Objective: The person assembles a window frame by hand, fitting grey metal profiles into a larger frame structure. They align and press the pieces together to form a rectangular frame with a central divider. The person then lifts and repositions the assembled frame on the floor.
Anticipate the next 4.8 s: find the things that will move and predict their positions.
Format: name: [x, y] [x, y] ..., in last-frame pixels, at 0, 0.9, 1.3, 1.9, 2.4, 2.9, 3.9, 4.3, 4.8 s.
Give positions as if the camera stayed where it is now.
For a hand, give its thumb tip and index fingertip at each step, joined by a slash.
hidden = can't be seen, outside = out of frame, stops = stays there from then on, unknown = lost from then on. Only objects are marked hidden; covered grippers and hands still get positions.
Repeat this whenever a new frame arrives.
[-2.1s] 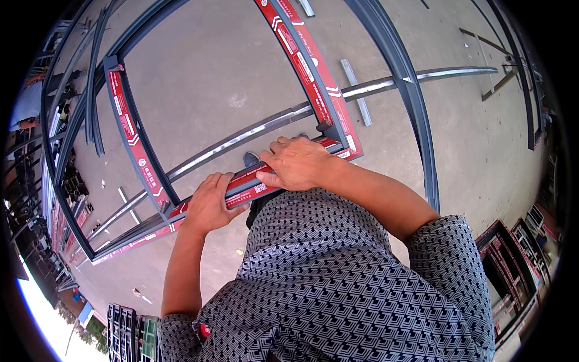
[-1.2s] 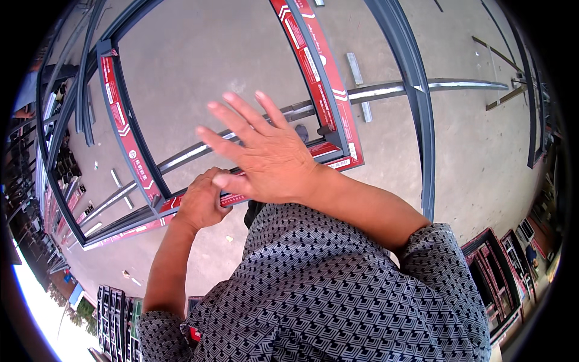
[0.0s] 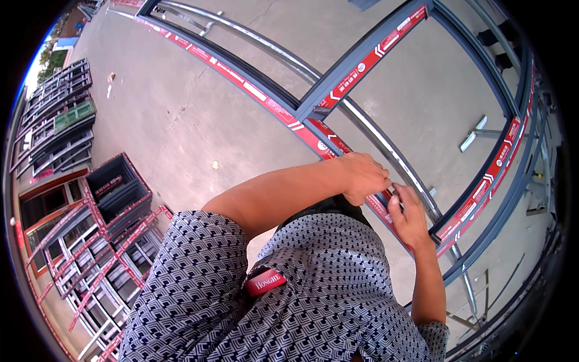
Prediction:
short grey metal profile with red tape: [378, 188] [378, 182] [370, 178] [369, 180] [370, 181] [367, 184] [371, 184] stops
left hand: [359, 197]/[375, 185] [371, 203]/[387, 193] [366, 204]/[375, 181] [367, 206]/[372, 186] [369, 206]/[372, 186] [365, 205]/[368, 185] [360, 201]/[362, 174] stops
right hand: [389, 198]/[395, 184] [334, 140]/[344, 144] [330, 140]/[340, 146] [333, 147]/[344, 149] [328, 145]/[342, 147] [328, 148]/[341, 148] [399, 227]/[405, 217] [398, 230]/[406, 226] [400, 230]/[405, 223]

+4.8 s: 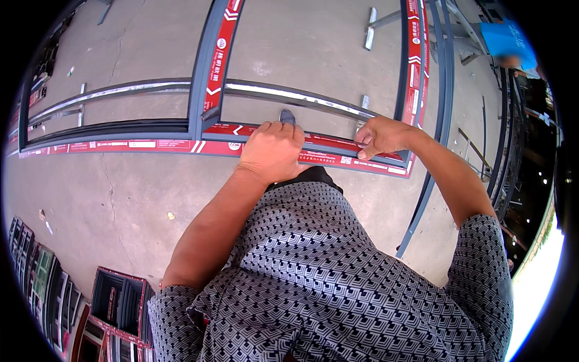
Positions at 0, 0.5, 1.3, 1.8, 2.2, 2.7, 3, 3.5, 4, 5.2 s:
short grey metal profile with red tape: [308, 141] [306, 141] [305, 141] [302, 142] [300, 148] [301, 146] [302, 144] [321, 144] [332, 147] [315, 143]
left hand: [309, 163]/[293, 137] [309, 165]/[293, 137] [297, 159]/[287, 129] [286, 158]/[282, 129] [275, 162]/[278, 130] [288, 160]/[284, 132] [294, 163]/[286, 136] [315, 161]/[308, 142] [318, 153]/[311, 141] [305, 162]/[297, 133]
right hand: [360, 160]/[360, 150] [354, 104]/[367, 81] [336, 134]/[342, 144] [332, 137]/[338, 146] [329, 142]/[333, 147] [332, 144]/[335, 147] [336, 139]/[338, 142] [364, 138]/[361, 143] [368, 141]/[365, 145] [348, 139]/[351, 146]

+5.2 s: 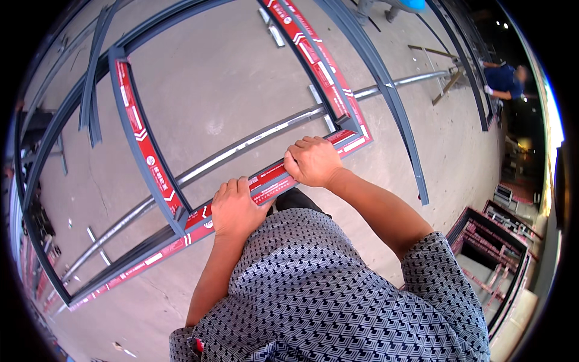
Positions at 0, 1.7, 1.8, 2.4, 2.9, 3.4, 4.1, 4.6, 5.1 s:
short grey metal profile with red tape: [360, 43] [360, 43] [360, 43] [360, 43] [360, 43] [360, 43] [361, 31] [347, 29] [348, 27]
left hand: [269, 199]/[246, 183] [330, 175]/[330, 166] [334, 174]/[333, 165] [338, 171]/[330, 167] [326, 180]/[324, 169] [296, 178]/[289, 165] [268, 169]/[265, 169] [258, 170]/[257, 175] [256, 171]/[255, 176]
right hand: [289, 156]/[297, 158] [274, 192]/[269, 183] [276, 189]/[270, 180] [285, 178]/[280, 167] [296, 175]/[292, 160] [286, 170]/[290, 160] [375, 75]/[383, 68] [368, 81]/[376, 69] [372, 80]/[382, 65]

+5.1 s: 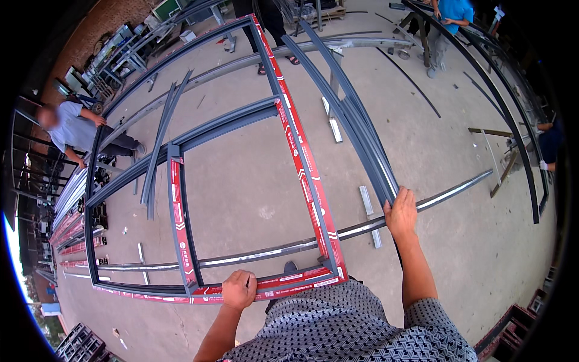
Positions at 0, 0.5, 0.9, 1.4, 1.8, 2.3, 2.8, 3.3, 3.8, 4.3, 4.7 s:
short grey metal profile with red tape: [369, 145] [345, 134] [261, 173] [236, 179] [226, 164] [231, 149] [226, 129] [219, 123] [220, 129] [223, 128] [228, 127]
left hand: [253, 275]/[252, 278] [252, 275]/[252, 277] [254, 250]/[247, 241] [250, 183]/[248, 178] [229, 173]/[238, 160] [235, 142]/[233, 149] [236, 126]/[232, 122] [223, 119]/[220, 121] [227, 121]/[224, 122] [228, 119]/[225, 119] [233, 122]/[229, 124]
right hand: [389, 204]/[401, 187] [371, 208]/[385, 191] [315, 233]/[324, 212] [282, 245]/[282, 227] [271, 224]/[273, 213] [311, 175]/[321, 150] [310, 176]/[320, 151] [302, 141]/[304, 121] [294, 104]/[292, 98] [291, 115]/[290, 113] [289, 123]/[288, 120]

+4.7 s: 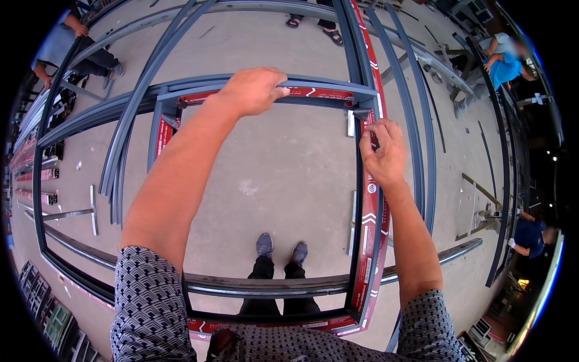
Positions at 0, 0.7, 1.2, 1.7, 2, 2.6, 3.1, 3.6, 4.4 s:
left hand: [286, 90]/[274, 88] [292, 93]/[284, 85] [279, 98]/[276, 81] [263, 96]/[263, 76] [264, 98]/[262, 77] [283, 86]/[253, 83] [280, 76]/[251, 82] [273, 72]/[251, 82] [269, 69]/[252, 80]
right hand: [368, 134]/[369, 130] [332, 96]/[337, 82] [332, 93]/[336, 86] [332, 94]/[337, 71] [325, 96]/[330, 74] [314, 98]/[322, 75] [310, 97]/[319, 75] [326, 63]/[342, 44] [321, 58]/[323, 78]

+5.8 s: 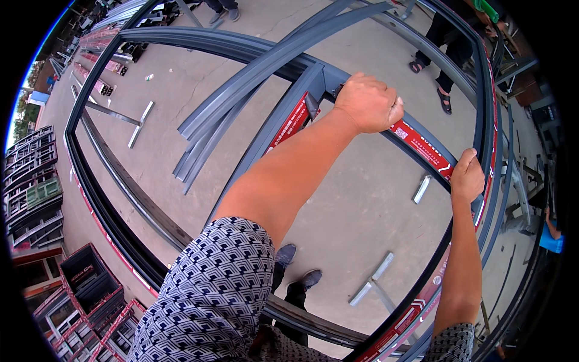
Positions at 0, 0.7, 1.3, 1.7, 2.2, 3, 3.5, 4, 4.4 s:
right hand: [473, 147]/[465, 157] [474, 149]/[467, 160] [473, 149]/[468, 159] [473, 149]/[468, 159] [474, 150]/[468, 159] [474, 150]/[468, 160] [473, 151]/[467, 159] [471, 151]/[465, 159] [462, 154]/[459, 162]

